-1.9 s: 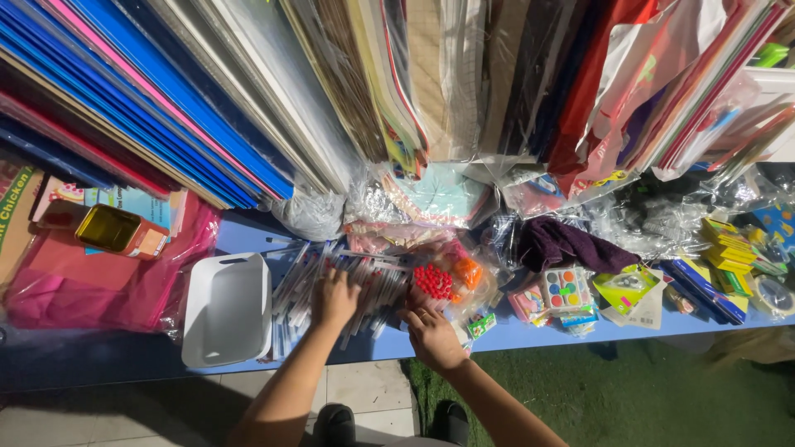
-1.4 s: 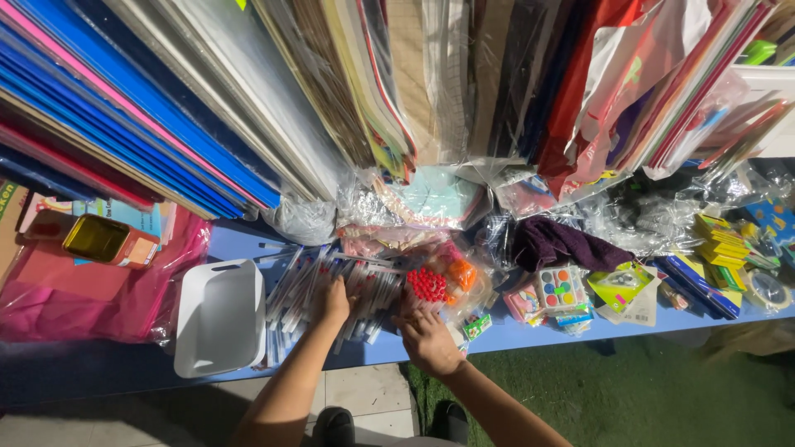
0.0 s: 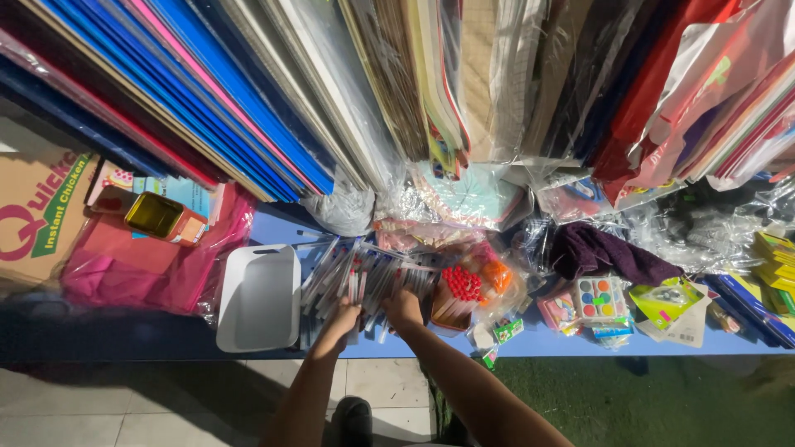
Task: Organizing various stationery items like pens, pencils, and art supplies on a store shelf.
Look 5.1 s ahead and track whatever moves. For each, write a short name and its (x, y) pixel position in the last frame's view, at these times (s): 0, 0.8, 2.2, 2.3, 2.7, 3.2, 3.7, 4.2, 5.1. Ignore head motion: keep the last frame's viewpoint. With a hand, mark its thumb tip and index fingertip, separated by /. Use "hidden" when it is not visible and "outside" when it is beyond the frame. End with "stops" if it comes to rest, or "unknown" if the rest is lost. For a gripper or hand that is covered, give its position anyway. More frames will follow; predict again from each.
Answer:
reddish tin of red-capped pens: (456, 299) (456, 299) (448, 290) (448, 286) (447, 288) (451, 290) (449, 284) (446, 287) (452, 297)
small bunch of red-capped pens: (355, 288) (360, 312) (422, 272) (429, 276) (440, 289) (441, 294) hidden hidden hidden
left hand: (362, 301)/(362, 303) (366, 333)/(353, 326) (437, 280)/(416, 265) (441, 287)/(420, 268) (440, 300)/(426, 278) (444, 307)/(434, 286) (449, 291)/(445, 284) (448, 286)/(450, 275) (391, 255)/(388, 237)
right hand: (383, 299)/(398, 294) (378, 305)/(383, 309) (465, 303)/(468, 299) (458, 306)/(465, 298) (451, 308)/(461, 301) (461, 311)/(475, 294) (440, 324)/(459, 278) (442, 308)/(454, 277) (445, 328)/(487, 288)

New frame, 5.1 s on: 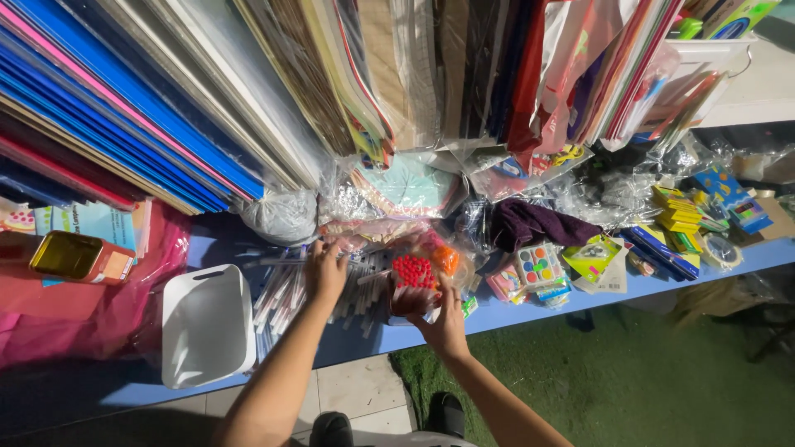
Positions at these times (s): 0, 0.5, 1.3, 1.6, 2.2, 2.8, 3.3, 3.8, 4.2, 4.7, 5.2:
small bunch of red-capped pens: hidden hidden hidden (380, 265) hidden hidden (408, 269) (420, 292) (422, 300) hidden hidden
left hand: (349, 256)/(344, 239) (396, 253)/(414, 261) (367, 278)/(365, 274) (370, 279)/(367, 283) (393, 267)/(389, 265) (374, 255)/(370, 249) (413, 283)/(411, 280) (403, 315)/(404, 318) (413, 317)/(410, 312) (424, 309)/(423, 302) (317, 287)/(308, 274)
right hand: (409, 317)/(442, 272) (401, 304)/(435, 257) (401, 315)/(442, 257) (411, 316)/(455, 263) (406, 319)/(452, 264) (411, 319)/(448, 259) (436, 278)/(434, 244) (458, 283)/(457, 283) (440, 293)/(437, 282) (427, 301)/(416, 282) (435, 300)/(431, 295)

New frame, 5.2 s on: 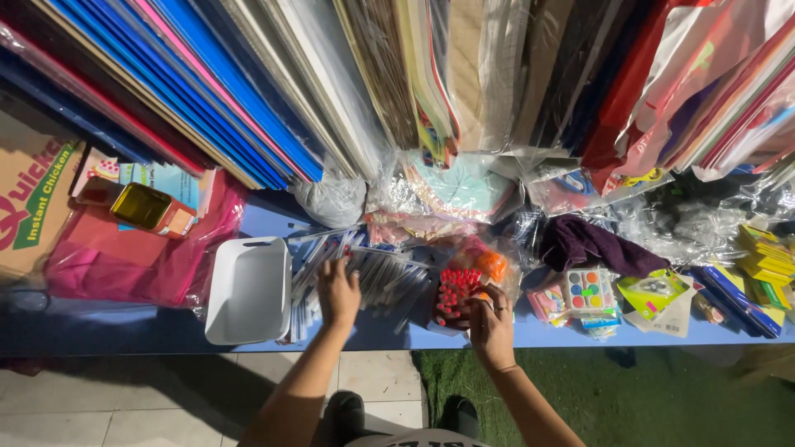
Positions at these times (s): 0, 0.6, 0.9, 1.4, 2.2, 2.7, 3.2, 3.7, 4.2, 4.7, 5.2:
reddish tin of red-capped pens: (455, 299) (457, 297) (457, 297) (460, 298) (467, 310) (462, 294) (445, 290) (460, 291) (457, 293) (446, 293) (454, 295)
small bunch of red-capped pens: hidden hidden (329, 251) (336, 251) (478, 291) (483, 298) (455, 300) (469, 287) hidden hidden hidden
left hand: (355, 273)/(348, 259) (336, 267)/(336, 258) (334, 270)/(329, 257) (335, 266)/(332, 257) (483, 285)/(490, 261) (441, 314)/(419, 257) (443, 314)/(425, 276) (454, 329)/(429, 265) (450, 309)/(444, 257) (447, 302)/(447, 267) (312, 267)/(315, 259)
right hand: (473, 307)/(470, 302) (474, 304)/(470, 300) (473, 304)/(470, 299) (477, 306)/(477, 297) (490, 268)/(488, 259) (505, 291)/(502, 284) (468, 302)/(455, 292) (454, 314)/(495, 261) (440, 331)/(485, 265) (427, 321)/(462, 261) (442, 313)/(476, 270)

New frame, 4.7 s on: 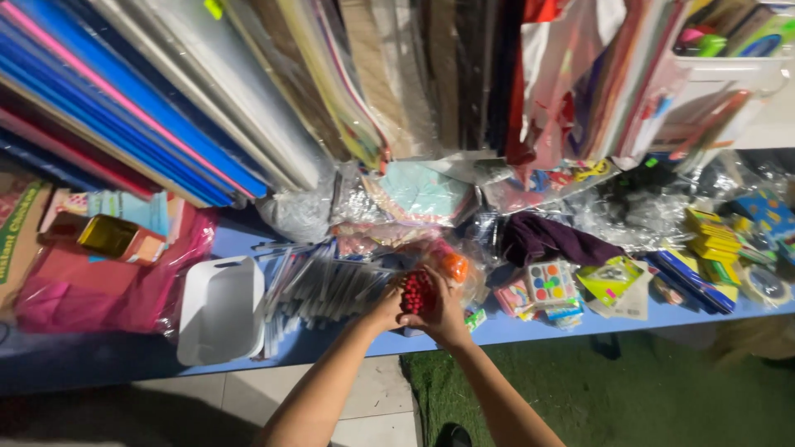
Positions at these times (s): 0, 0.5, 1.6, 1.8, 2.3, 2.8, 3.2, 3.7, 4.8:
red-capped pen: hidden (285, 266) (413, 281) (459, 303) (431, 295) hidden hidden hidden hidden
left hand: (423, 308)/(421, 274) (291, 284)/(294, 276) (409, 307)/(417, 300) (456, 316)/(467, 301) (422, 304)/(401, 261) (429, 316)/(400, 262) (433, 309)/(416, 268) (425, 306)/(394, 265) (410, 313)/(403, 294)
right hand: (398, 326)/(428, 266) (413, 318)/(443, 273) (447, 295)/(465, 254) (476, 294)/(473, 287) (441, 294)/(439, 288) (412, 320)/(443, 268) (423, 295)/(443, 260) (442, 291)/(437, 273) (476, 292)/(462, 277)

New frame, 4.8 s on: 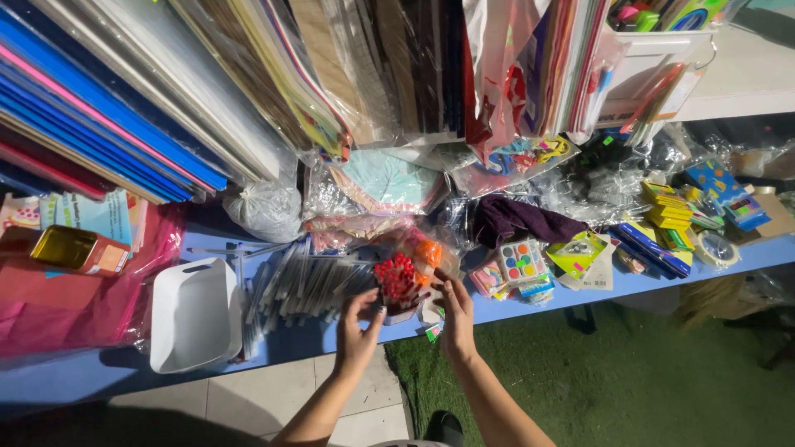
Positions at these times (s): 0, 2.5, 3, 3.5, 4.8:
reddish tin of red-capped pens: (397, 288) (738, 32) hidden hidden hidden
empty tin with gold interior: (78, 251) (78, 251) (78, 251) (55, 245) (390, 331)
left hand: (383, 310)/(375, 292) (354, 330)/(340, 331) (354, 290)/(352, 282) (120, 258)/(81, 244) (296, 322)/(278, 300)
right hand: (445, 283)/(432, 270) (681, 49)/(705, 22) (607, 255)/(639, 240) (483, 371)/(489, 344) (416, 323)/(419, 302)

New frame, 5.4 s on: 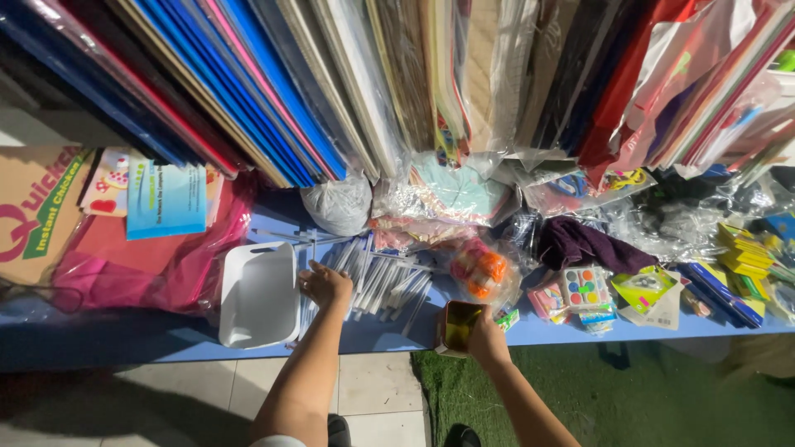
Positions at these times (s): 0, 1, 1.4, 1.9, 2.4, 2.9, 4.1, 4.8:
bunch of blue- and black-capped pens: (338, 271) (355, 270) (357, 271) (343, 271) (383, 266) (425, 264) (431, 272) (443, 272)
left hand: (342, 269)/(306, 259) (374, 264)/(338, 249) (372, 266)/(353, 254) (358, 247)/(347, 232) (390, 234)/(389, 232) (436, 252)/(435, 242) (442, 250)/(445, 250) (462, 260)/(460, 263)
right hand: (476, 327)/(486, 310) (476, 325)/(483, 307) (478, 326)/(485, 308) (479, 316)/(495, 291) (420, 278)/(377, 295) (432, 292)/(431, 305) (480, 291)/(470, 289) (477, 294)/(469, 291)

